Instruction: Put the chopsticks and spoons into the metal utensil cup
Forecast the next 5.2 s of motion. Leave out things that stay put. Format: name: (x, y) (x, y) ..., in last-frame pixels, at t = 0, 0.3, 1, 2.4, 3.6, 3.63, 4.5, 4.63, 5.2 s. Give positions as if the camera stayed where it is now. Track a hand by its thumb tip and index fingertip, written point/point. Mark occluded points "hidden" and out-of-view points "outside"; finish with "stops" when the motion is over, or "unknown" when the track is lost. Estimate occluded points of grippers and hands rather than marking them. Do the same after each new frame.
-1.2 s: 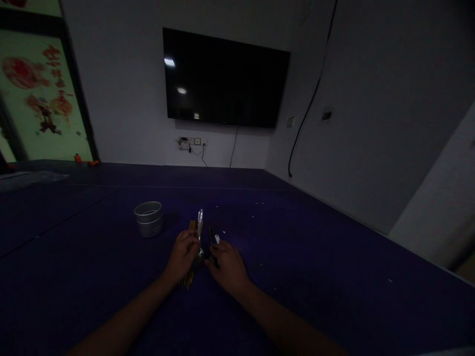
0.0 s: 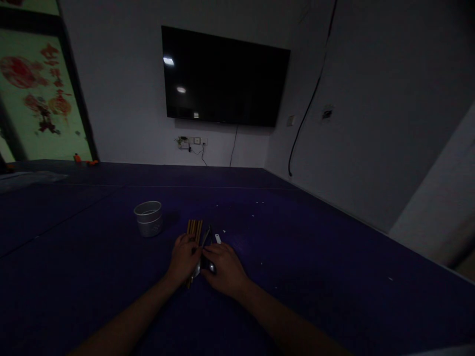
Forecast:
left hand: (200, 247)/(201, 253) (198, 245)/(202, 251) (198, 249)/(202, 252) (201, 246)/(203, 245) (204, 249)/(204, 241) (204, 249)/(204, 241) (202, 243)/(203, 239) (194, 235)/(196, 227) (156, 221)/(156, 214)
right hand: (202, 271)/(198, 256) (204, 269)/(198, 260) (197, 278)/(197, 260) (217, 260)/(212, 243) (219, 259)/(211, 241) (219, 259)/(211, 241) (215, 258)/(207, 246) (214, 257)/(208, 245) (212, 255)/(208, 241)

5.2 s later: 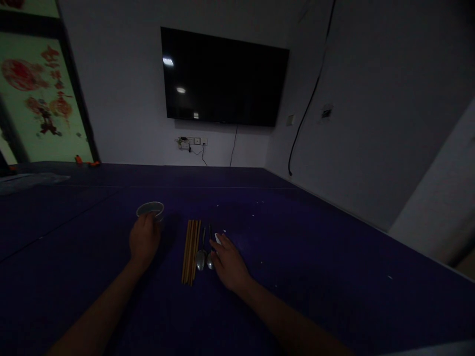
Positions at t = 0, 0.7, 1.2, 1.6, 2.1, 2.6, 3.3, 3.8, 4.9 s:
metal utensil cup: (151, 217) (225, 230) (249, 222) (245, 223) stops
left hand: (157, 221)/(157, 214) (206, 251)/(212, 240) (190, 238)/(188, 248) (191, 241)/(188, 248) (189, 242)/(186, 245) (189, 242)/(186, 245) (186, 243)/(185, 244) (187, 242)/(183, 249) (187, 244)/(183, 251)
right hand: (213, 255)/(209, 241) (222, 241)/(236, 217) (238, 229)/(254, 218) (235, 230)/(251, 217) (232, 230)/(253, 215) (215, 252)/(208, 240) (209, 256)/(203, 253) stops

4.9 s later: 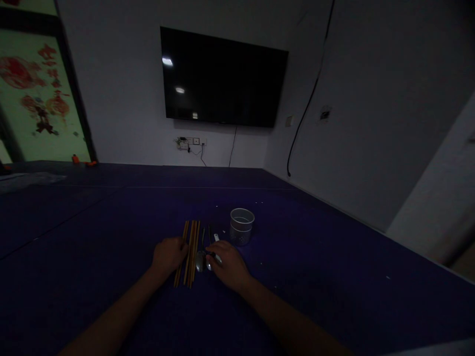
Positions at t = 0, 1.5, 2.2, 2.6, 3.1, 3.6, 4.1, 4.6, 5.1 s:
pair of wooden chopsticks: (182, 253) (179, 253) (181, 242) (219, 247) (225, 247) (275, 216) (260, 214) stops
left hand: (186, 245)/(181, 252) (183, 246)/(180, 251) (184, 237)/(181, 245) (208, 255)/(201, 260) (205, 260)/(201, 257) (191, 240)/(188, 250) (190, 244)/(186, 253) stops
right hand: (208, 256)/(203, 252) (207, 257)/(202, 254) (211, 250)/(206, 243) (208, 254)/(210, 243) (219, 246)/(213, 252) (272, 213)/(264, 215) (256, 212)/(252, 217) (253, 215)/(251, 213) (234, 240)/(232, 244)

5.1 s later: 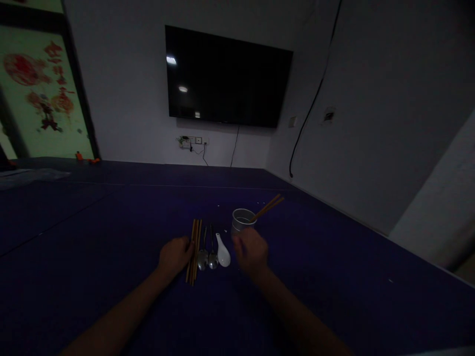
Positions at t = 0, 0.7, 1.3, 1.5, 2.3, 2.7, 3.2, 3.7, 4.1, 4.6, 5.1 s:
pair of wooden chopsticks: (191, 251) (191, 251) (191, 251) (191, 251) (188, 252) (185, 251) stops
right hand: (236, 240)/(233, 243) (208, 260)/(205, 258) stops

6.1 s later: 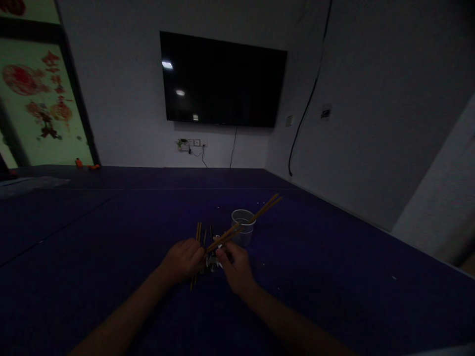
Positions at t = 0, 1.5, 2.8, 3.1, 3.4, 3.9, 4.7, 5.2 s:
pair of wooden chopsticks: (212, 248) (259, 214) (253, 207) stops
left hand: (204, 256)/(200, 260) (206, 249)/(200, 254) (205, 249)/(199, 255) (202, 248)/(198, 251) (200, 248)/(194, 254) (199, 249)/(193, 257) (197, 248)/(193, 255) (196, 248)/(196, 247)
right hand: (216, 250)/(211, 249) (257, 213)/(256, 216) (257, 214)/(254, 226) (259, 215)/(254, 228) (263, 220)/(260, 212) (206, 266)/(199, 258) (206, 266)/(202, 264) (206, 267)/(202, 265)

